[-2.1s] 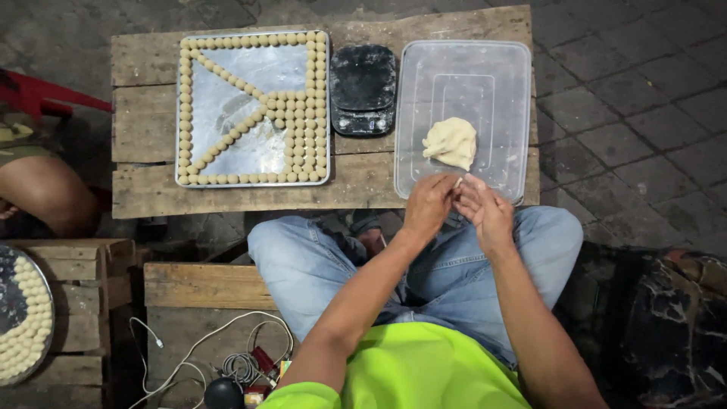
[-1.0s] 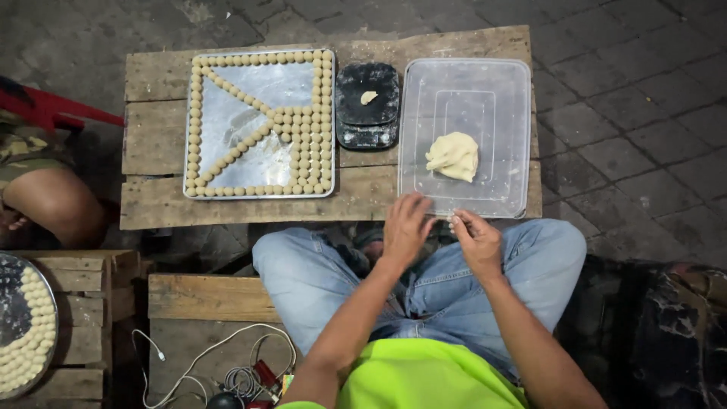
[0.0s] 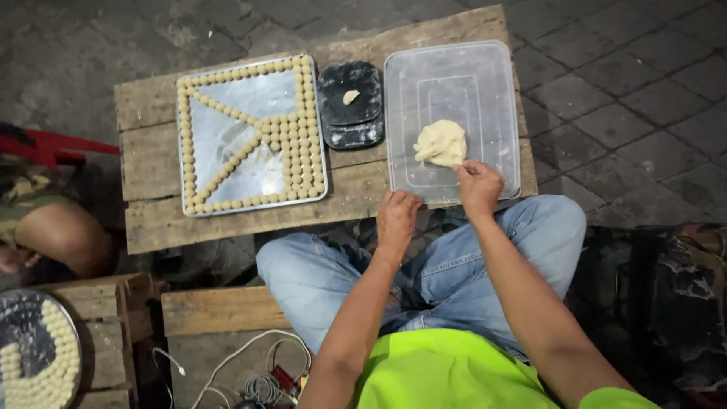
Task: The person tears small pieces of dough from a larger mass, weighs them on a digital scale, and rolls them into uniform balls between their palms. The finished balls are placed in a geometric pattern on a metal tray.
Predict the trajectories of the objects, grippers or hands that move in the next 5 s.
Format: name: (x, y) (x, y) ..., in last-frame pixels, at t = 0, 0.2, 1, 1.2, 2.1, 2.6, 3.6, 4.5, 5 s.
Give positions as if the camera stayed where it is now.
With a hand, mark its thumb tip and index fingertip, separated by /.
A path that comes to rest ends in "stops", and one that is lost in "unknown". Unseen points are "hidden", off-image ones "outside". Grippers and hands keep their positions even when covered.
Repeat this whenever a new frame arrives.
small dough piece: (351, 97) (351, 97) (351, 97) (351, 97) (351, 97) (350, 95) (404, 226) (400, 243) (392, 236)
left hand: (421, 202)/(418, 203) (420, 201)/(416, 202) (411, 181)/(408, 177) (362, 124)/(357, 119) (379, 177)/(369, 168) (343, 96)/(334, 91) (409, 228)/(407, 221) (393, 240)/(399, 238) (397, 235)/(393, 228)
right hand: (456, 166)/(465, 161) (456, 170)/(464, 164) (456, 190)/(456, 183) (507, 176)/(518, 162) (523, 173)/(524, 158) (500, 192)/(502, 179) (408, 237)/(405, 232) (404, 248)/(406, 234) (396, 247)/(397, 235)

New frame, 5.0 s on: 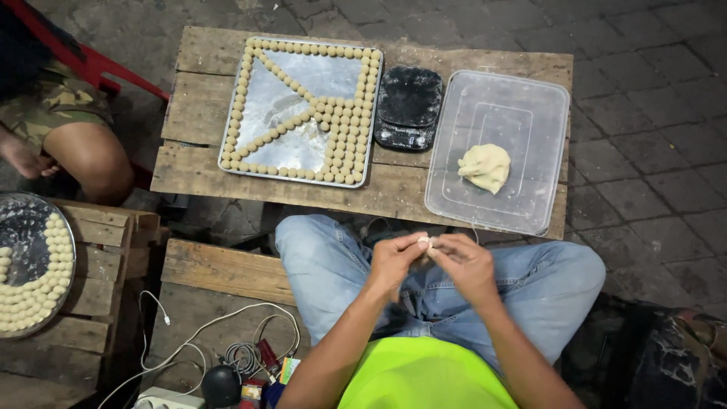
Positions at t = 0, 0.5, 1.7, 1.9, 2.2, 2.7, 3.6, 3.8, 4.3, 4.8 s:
small dough piece: (426, 243) (433, 250) hidden hidden hidden hidden (321, 134) stops
left hand: (431, 244)/(427, 236) (423, 251)/(427, 247) (432, 230)/(453, 227) (412, 252)/(414, 221) (416, 265)/(415, 204) (423, 231)/(431, 220) (322, 139)/(315, 130) (324, 143)/(320, 136) (342, 144)/(335, 135) (464, 220)/(472, 203)
right hand: (429, 254)/(434, 243) (437, 256)/(441, 243) (411, 272)/(409, 221) (438, 242)/(444, 189) (406, 241)/(429, 212) (419, 225)/(423, 180) (481, 245)/(489, 228) (482, 245)/(489, 228) (492, 232)/(499, 223) (484, 191)/(505, 187)

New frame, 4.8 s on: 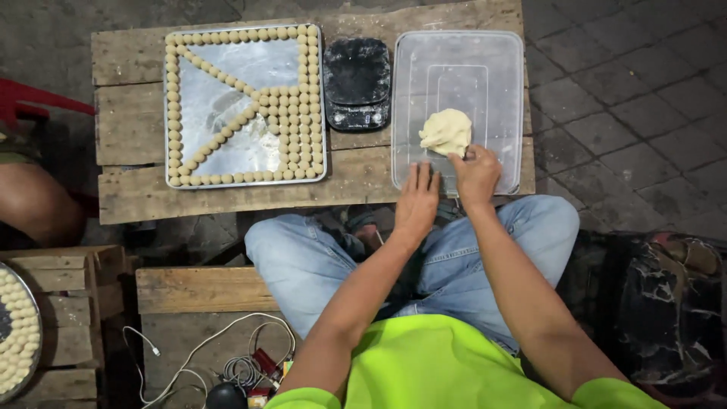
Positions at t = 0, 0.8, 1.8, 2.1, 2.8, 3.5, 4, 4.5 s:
small dough piece: hidden (461, 169) (356, 80) (356, 80) (356, 80) (355, 82) hidden hidden
left hand: (431, 192)/(437, 172) (439, 186)/(438, 169) (360, 99)/(339, 104) (394, 211)/(393, 224) (402, 230)/(400, 234) (395, 221)/(398, 224) (371, 209)/(386, 205) (374, 219)/(388, 219)
right hand: (448, 158)/(467, 149) (456, 173)/(466, 165) (465, 196)/(457, 195) (455, 201)/(453, 197) (407, 174)/(414, 167) (353, 93)/(358, 85) (374, 228)/(372, 217) (369, 252)/(369, 236)

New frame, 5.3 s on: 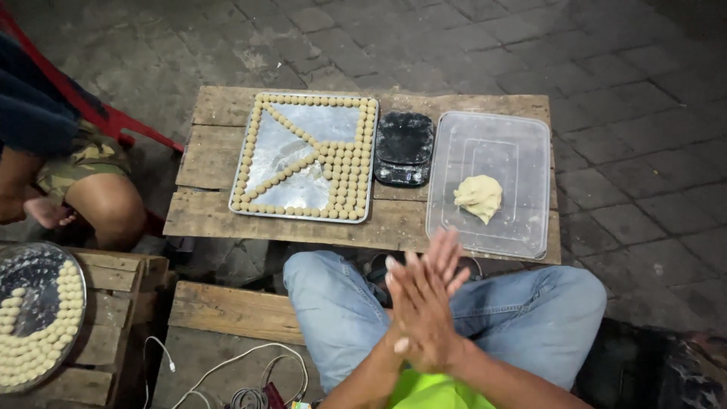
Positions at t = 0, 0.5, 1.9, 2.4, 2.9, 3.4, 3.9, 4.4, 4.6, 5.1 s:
small dough piece: hidden hidden (422, 267) (324, 189) (325, 182) stops
left hand: (405, 254)/(437, 231) (400, 273)/(435, 254) (418, 261)/(422, 240) (329, 191)/(324, 185) (326, 184)/(321, 176) (326, 184)/(320, 175) (434, 240)/(432, 217) (468, 246)/(473, 227) (470, 243)/(473, 227) (482, 256)/(482, 237)
right hand: (420, 322)/(412, 272) (420, 299)/(421, 239) (445, 241)/(454, 207) (459, 277)/(461, 257) (461, 273)/(462, 256) (464, 271)/(464, 257) (482, 225)/(505, 217) (488, 214)/(499, 208) (486, 222)/(494, 216) (489, 251)/(494, 241)

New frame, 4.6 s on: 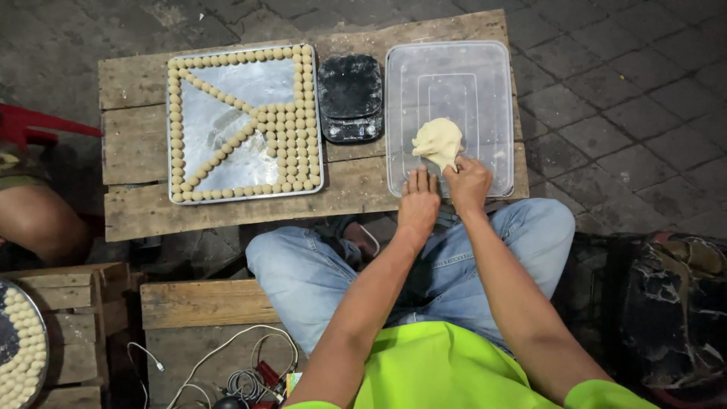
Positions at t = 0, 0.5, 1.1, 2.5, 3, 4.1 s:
small dough piece: hidden (455, 192) (367, 93) (337, 79) stops
left hand: (433, 192)/(434, 175) (445, 205)/(444, 185) (373, 104)/(362, 97) (393, 238)/(394, 237) stops
right hand: (446, 168)/(455, 159) (452, 198)/(457, 186) (451, 217)/(448, 207) (411, 120)/(411, 116) (416, 147)/(417, 142) (341, 78)/(340, 74)

